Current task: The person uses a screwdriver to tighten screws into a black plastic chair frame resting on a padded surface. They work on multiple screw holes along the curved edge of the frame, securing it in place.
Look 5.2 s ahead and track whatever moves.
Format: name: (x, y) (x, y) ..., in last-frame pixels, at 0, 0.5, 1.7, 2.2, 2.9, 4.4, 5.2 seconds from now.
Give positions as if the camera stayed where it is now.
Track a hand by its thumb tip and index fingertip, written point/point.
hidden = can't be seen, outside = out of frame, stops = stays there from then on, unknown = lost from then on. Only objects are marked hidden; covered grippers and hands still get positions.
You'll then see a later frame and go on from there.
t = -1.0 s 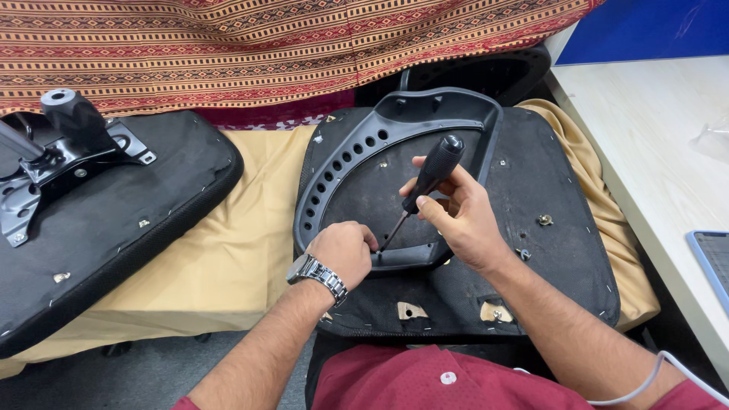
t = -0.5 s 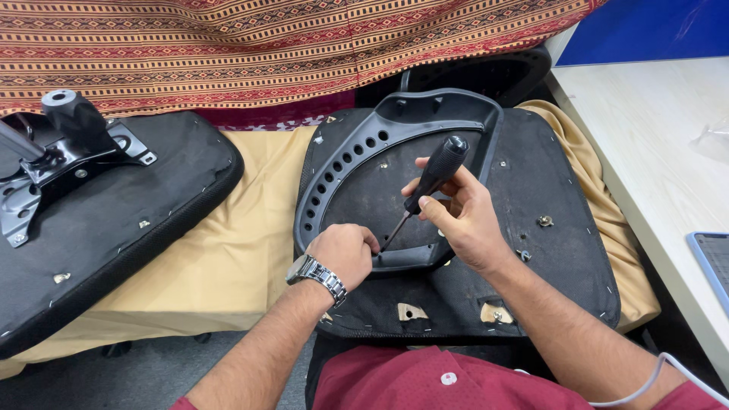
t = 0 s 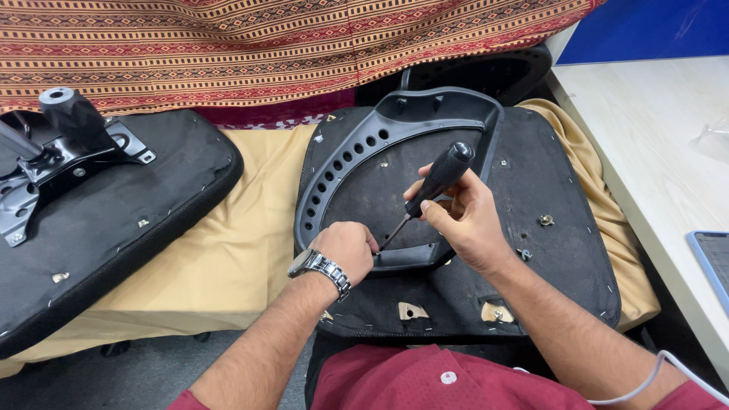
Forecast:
black-handled screwdriver: (434, 186) (435, 195) (426, 216) (431, 214) (439, 209) (473, 206) (490, 196)
small black screw: (377, 253) (379, 254) (376, 255) (377, 254) (376, 254) (385, 243) (407, 223)
left hand: (361, 245)/(374, 251) (362, 243)/(375, 252) (361, 243)/(375, 250) (362, 245)/(374, 249) (360, 245)/(373, 251) (384, 240)/(375, 246) (406, 219)/(405, 207)
right hand: (424, 207)/(423, 175) (426, 219)/(424, 186) (403, 237)/(412, 212) (401, 236)/(403, 217) (409, 229)/(418, 204) (445, 212)/(458, 181) (463, 200)/(478, 174)

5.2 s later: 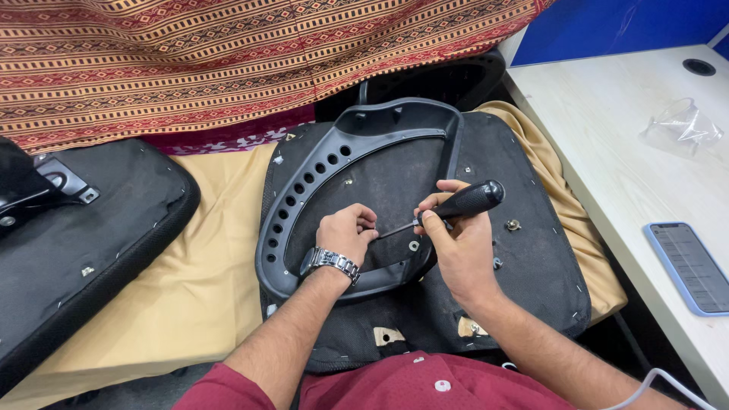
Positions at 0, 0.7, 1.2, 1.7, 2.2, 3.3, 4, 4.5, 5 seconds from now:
black-handled screwdriver: (453, 207) (418, 205) (358, 206) (344, 204) (309, 203) (323, 203) (313, 199) (310, 201) (302, 202)
small black screw: (376, 237) (328, 254) (287, 269) (286, 266) (289, 266) (291, 262) stops
left hand: (375, 232)/(373, 220) (308, 229)/(314, 224) (270, 265)/(273, 256) (273, 267)/(279, 261) (284, 273)/(287, 261) (296, 267)/(282, 259) (301, 266)/(290, 265) stops
right hand: (427, 213)/(439, 185) (396, 217)/(409, 188) (338, 221)/(346, 193) (322, 226)/(330, 183) (294, 238)/(292, 197) (306, 234)/(305, 198) (298, 232)/(298, 200) (295, 234)/(292, 195) (289, 235)/(285, 195)

